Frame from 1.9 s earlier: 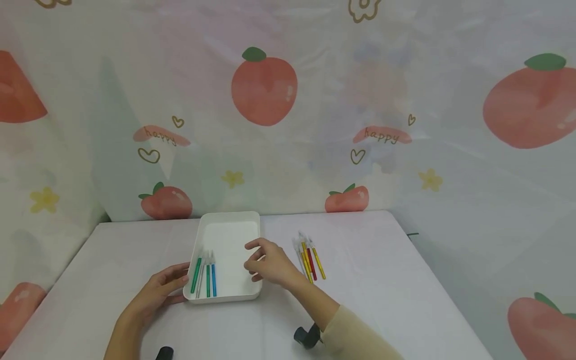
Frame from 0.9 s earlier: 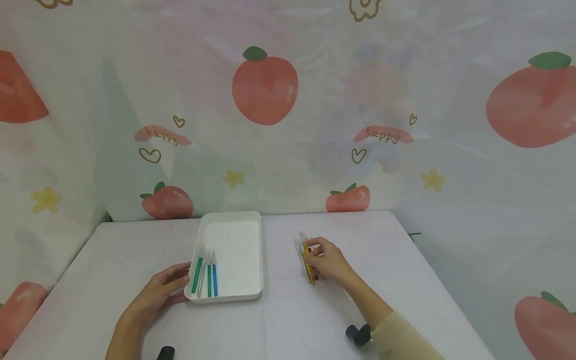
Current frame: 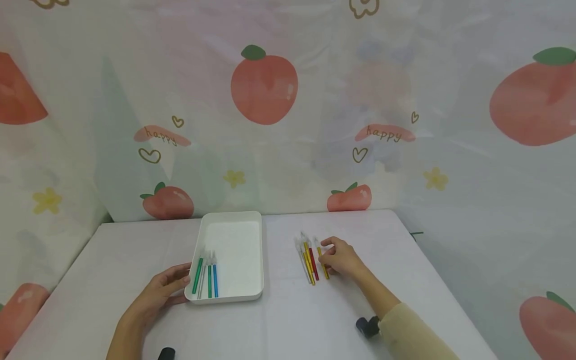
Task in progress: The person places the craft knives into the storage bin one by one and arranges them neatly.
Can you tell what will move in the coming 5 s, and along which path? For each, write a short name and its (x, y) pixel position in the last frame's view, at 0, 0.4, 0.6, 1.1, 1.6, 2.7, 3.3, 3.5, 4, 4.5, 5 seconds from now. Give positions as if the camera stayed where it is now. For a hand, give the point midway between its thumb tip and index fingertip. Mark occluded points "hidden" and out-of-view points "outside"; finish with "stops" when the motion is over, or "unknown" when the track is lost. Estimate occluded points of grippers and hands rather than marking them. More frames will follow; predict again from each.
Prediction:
gold craft knife: (322, 260) (320, 259) (319, 260) (322, 261) (321, 257) (298, 255) (283, 252) (277, 251) (267, 252) (254, 254) (240, 259)
right hand: (330, 250) (329, 252) (328, 252) (328, 253) (327, 247) (305, 244) (290, 242) (285, 241) (274, 242) (261, 245) (248, 250)

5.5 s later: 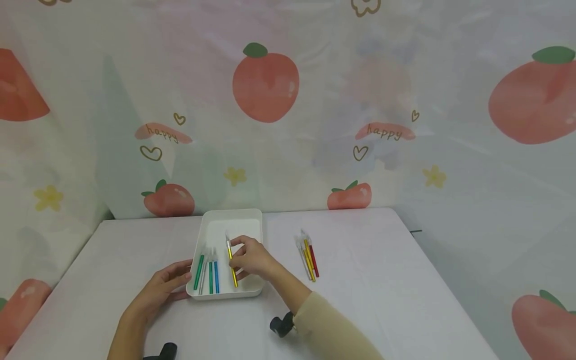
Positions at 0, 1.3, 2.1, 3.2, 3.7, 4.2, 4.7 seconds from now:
gold craft knife: (231, 261) (221, 271) stops
right hand: (240, 254) (233, 265) (244, 255) (309, 249) (324, 248) stops

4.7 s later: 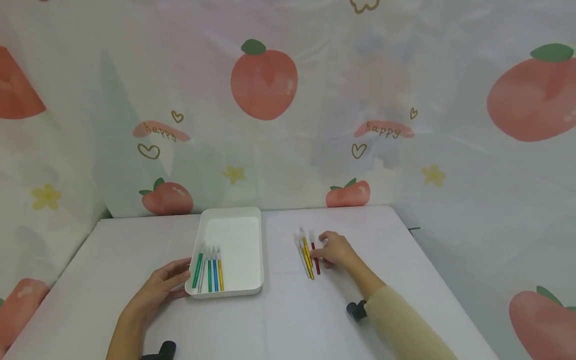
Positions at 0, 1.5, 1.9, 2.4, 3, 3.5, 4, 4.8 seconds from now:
red craft knife: (315, 255) (298, 253) (282, 253) (265, 255) (249, 256) (240, 259) (230, 265) (228, 268)
right hand: (325, 246) (304, 240) (289, 242) (272, 243) (256, 247) (248, 251) (238, 256) (239, 261)

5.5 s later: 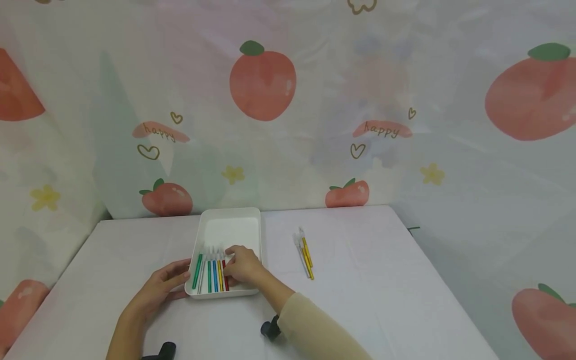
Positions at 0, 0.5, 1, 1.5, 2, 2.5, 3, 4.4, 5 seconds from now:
gold craft knife: (306, 248) (306, 248) (306, 248) (306, 248) (306, 248) (307, 248) (315, 248) (303, 250) (280, 247)
right hand: (236, 261) (242, 252) (266, 241) (297, 237) (315, 239) (318, 245) (323, 242) (311, 240) (288, 239)

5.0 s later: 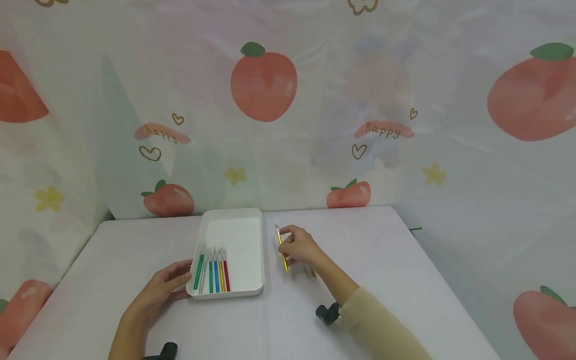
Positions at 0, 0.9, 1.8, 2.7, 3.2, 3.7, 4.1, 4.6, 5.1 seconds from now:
gold craft knife: (282, 248) (256, 251) (239, 259) (234, 266) (233, 269) stops
right hand: (290, 240) (263, 244) (248, 251) (243, 259) (242, 262) (243, 258) (257, 254) (282, 248) (306, 245)

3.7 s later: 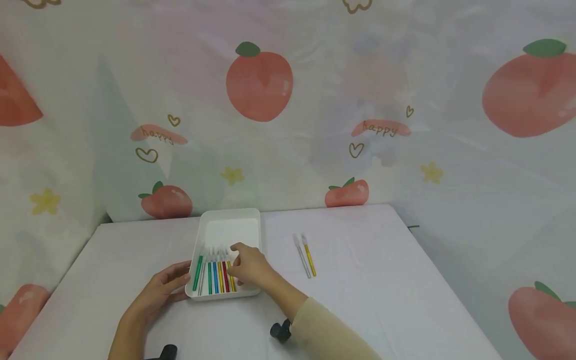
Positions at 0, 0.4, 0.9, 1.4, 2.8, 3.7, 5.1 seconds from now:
gold craft knife: (309, 257) (309, 257) hidden hidden (310, 256) (315, 256) (272, 255)
right hand: (241, 259) (255, 254) (280, 248) (305, 245) (318, 247) (321, 247) (278, 246)

